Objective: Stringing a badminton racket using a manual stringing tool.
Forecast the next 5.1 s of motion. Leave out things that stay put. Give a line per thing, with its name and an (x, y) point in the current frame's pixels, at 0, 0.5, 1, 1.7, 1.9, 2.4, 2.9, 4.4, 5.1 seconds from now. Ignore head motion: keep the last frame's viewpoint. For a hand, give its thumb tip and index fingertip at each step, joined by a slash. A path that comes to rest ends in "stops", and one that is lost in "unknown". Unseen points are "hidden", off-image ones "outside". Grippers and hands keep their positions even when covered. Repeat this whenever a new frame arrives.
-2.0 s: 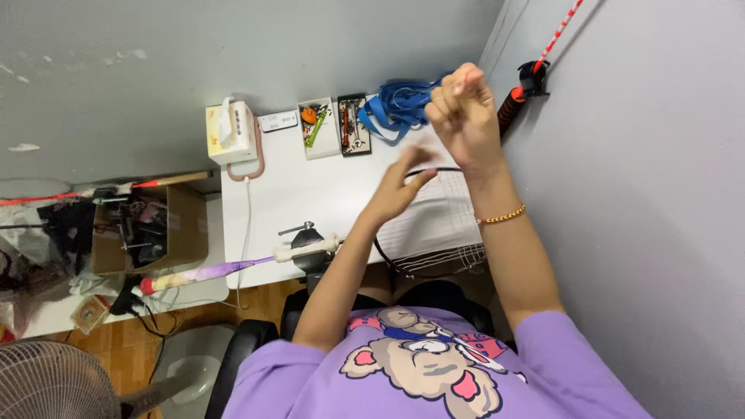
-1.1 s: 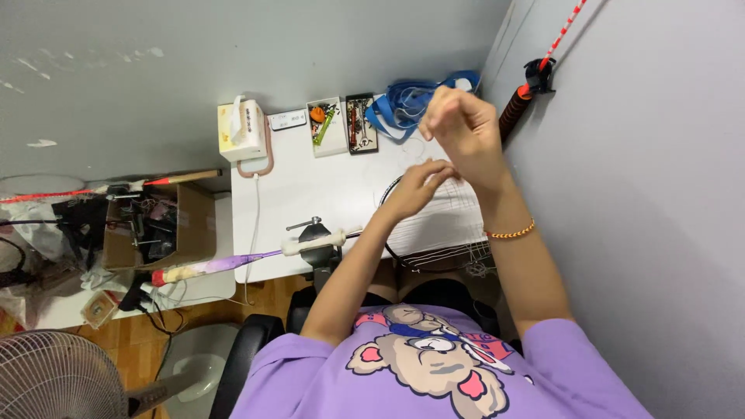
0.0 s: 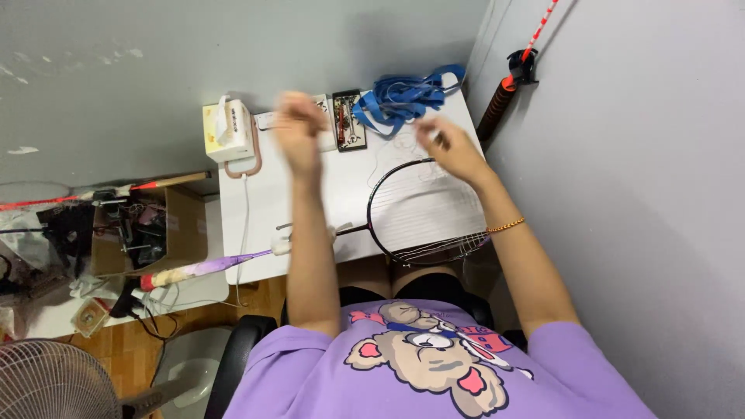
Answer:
thin white racket string: (402, 145) (423, 157) (417, 144) (401, 165) (397, 163) (408, 168) (413, 173) (432, 196) (418, 187)
left hand: (307, 109)/(308, 114) (373, 148)/(378, 128) (355, 124)/(365, 123) (445, 301)/(445, 305) (451, 303)/(449, 305) (452, 267)/(460, 250) (478, 265)/(476, 259) (417, 207)/(423, 173) (313, 139)/(338, 134)
right hand: (418, 136)/(416, 130) (502, 71)/(511, 70) (478, 144)/(474, 127) (474, 260)/(469, 254) (473, 260)/(468, 257) (503, 253)/(494, 261) (524, 262)/(517, 243) (493, 171)/(490, 184) (445, 196)/(446, 218)

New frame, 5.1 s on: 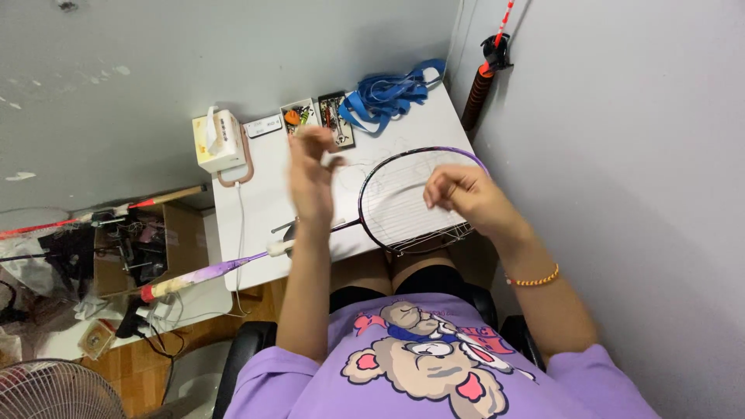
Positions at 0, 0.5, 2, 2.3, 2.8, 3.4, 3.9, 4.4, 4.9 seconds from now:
thin white racket string: (402, 180) (386, 192) (393, 204) (394, 203) (382, 197) (396, 196) (360, 191) (357, 180) (350, 179)
left hand: (293, 142)/(318, 134) (296, 175)/(309, 195) (344, 218)/(335, 221) (185, 208)/(203, 204) (375, 220)/(377, 229) (391, 211)/(375, 163) (226, 172)/(209, 166) (345, 178)/(351, 178) (329, 182)/(324, 184)
right hand: (430, 187)/(433, 209) (437, 202)/(428, 192) (421, 214)/(413, 193) (435, 228)/(438, 243) (437, 199)/(425, 198) (442, 235)/(443, 241) (473, 216)/(466, 220) (446, 189)/(444, 193) (431, 152)/(433, 147)

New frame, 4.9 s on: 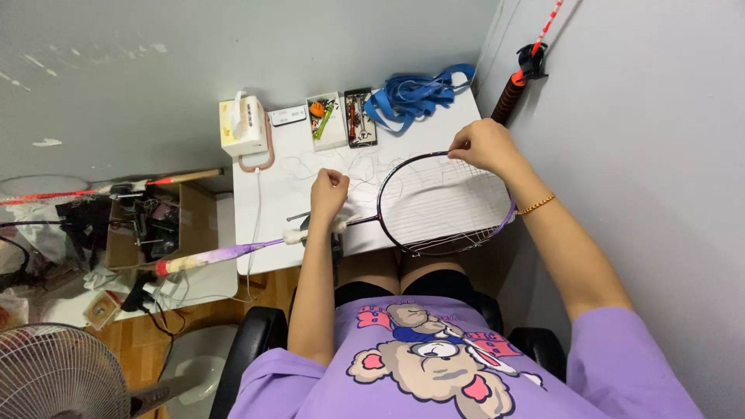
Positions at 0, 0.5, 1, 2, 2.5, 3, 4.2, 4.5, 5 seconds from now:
thin white racket string: (367, 177) (352, 177) (345, 174) (452, 132) (417, 112) (450, 129) (461, 109) (409, 129) (450, 154)
left hand: (345, 178)/(339, 179) (388, 156)/(382, 144) (445, 129)/(442, 130) (447, 155)/(446, 145) (374, 70)/(377, 69) (441, 124)/(448, 107) (459, 154)/(463, 149) (316, 51)/(329, 69) (456, 152)/(456, 138)
right hand: (451, 157)/(453, 152) (451, 150)/(449, 154) (449, 134)/(448, 135) (454, 99)/(455, 99) (452, 117)/(451, 106) (477, 60)/(472, 79) (480, 81)/(484, 92) (433, 150)/(432, 158) (473, 120)/(480, 118)

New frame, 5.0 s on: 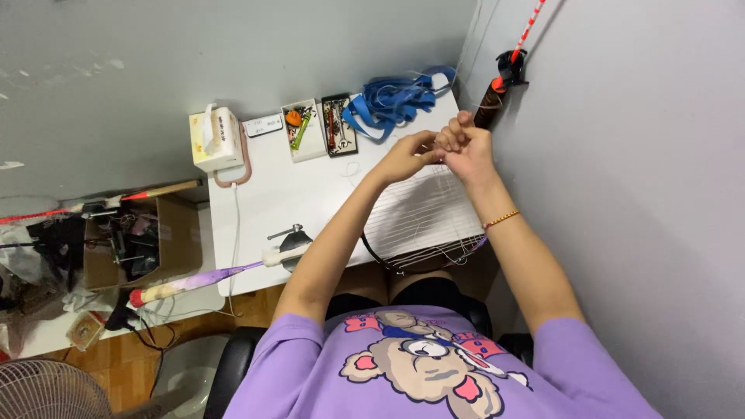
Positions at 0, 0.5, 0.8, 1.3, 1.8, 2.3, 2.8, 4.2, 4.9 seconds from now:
thin white racket string: (436, 157) (419, 134) (411, 147) (409, 146) (427, 125) (427, 143) (425, 156) (423, 147) (428, 149)
left hand: (442, 155)/(442, 140) (391, 74)/(402, 78) (310, 44)/(327, 27) (356, 94)/(348, 76) (434, 154)/(444, 154) (405, 172)/(389, 142) (422, 146)/(422, 162) (386, 144)/(384, 146) (417, 150)/(410, 167)
right hand: (458, 122)/(464, 120) (441, 102)/(441, 82) (434, 129)/(436, 138) (423, 140)/(421, 134) (461, 78)/(453, 74) (453, 86)/(455, 97) (436, 129)/(438, 134) (472, 161)/(480, 148) (472, 249)/(465, 245)

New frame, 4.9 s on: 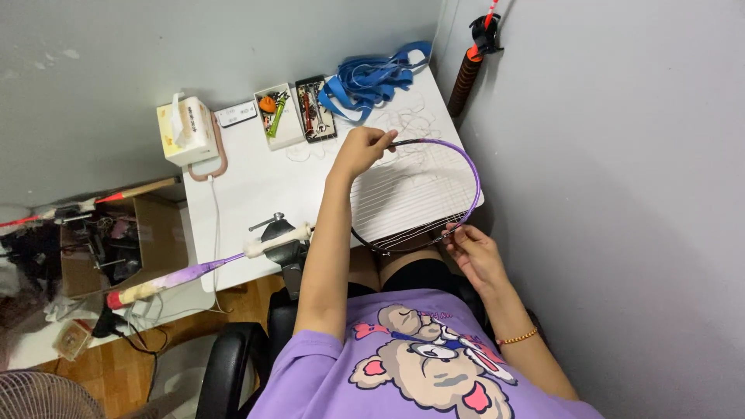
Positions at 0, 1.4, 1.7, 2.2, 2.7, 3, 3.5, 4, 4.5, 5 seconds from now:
thin white racket string: (407, 130) (401, 178) (399, 192) (407, 194) (404, 187) (411, 189) (396, 252) (383, 265) (398, 241) (405, 263)
left hand: (396, 132)/(390, 151) (368, 211)/(377, 218) (344, 187)/(359, 198) (429, 258)/(441, 260) (292, 210)/(313, 186) (422, 279)/(426, 275) (318, 232)/(342, 246) (252, 233)/(275, 235) (366, 242)/(377, 238) (399, 253)/(415, 234)
right hand: (458, 229)/(450, 227) (440, 242)/(439, 198) (438, 234)/(433, 241) (458, 180)/(438, 190) (444, 240)/(441, 251) (427, 244)/(421, 261) (434, 243)/(436, 244) (467, 235)/(469, 246) (424, 242)/(418, 228) (420, 271)/(417, 286)

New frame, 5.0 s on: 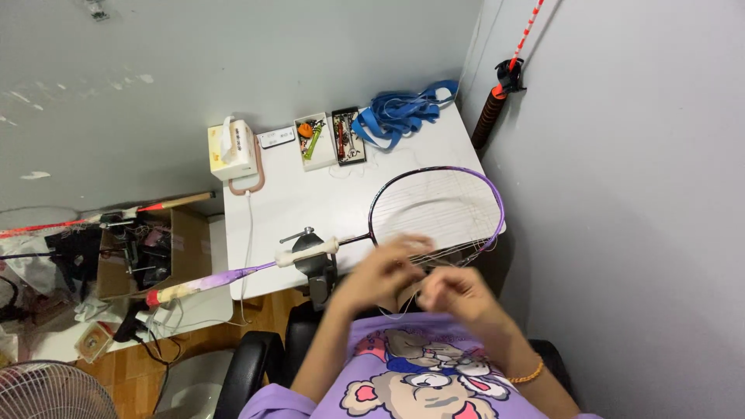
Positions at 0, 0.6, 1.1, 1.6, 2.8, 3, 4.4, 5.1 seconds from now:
thin white racket string: (419, 279) (407, 260) (453, 280) (416, 264) (333, 206) (329, 197) (350, 185) (344, 195)
left hand: (414, 270)/(430, 252) (280, 237)/(290, 244) (426, 298)/(429, 303) (277, 221)/(286, 216) (264, 163)/(279, 163) (292, 167)/(302, 169) (327, 208)/(336, 192) (429, 169)/(425, 155)
right hand: (433, 289)/(429, 304) (463, 260)/(471, 263) (407, 316)/(405, 336) (462, 280)/(461, 295) (453, 247)/(461, 262) (461, 266)/(473, 255) (454, 173)/(450, 169) (466, 120)/(479, 138)

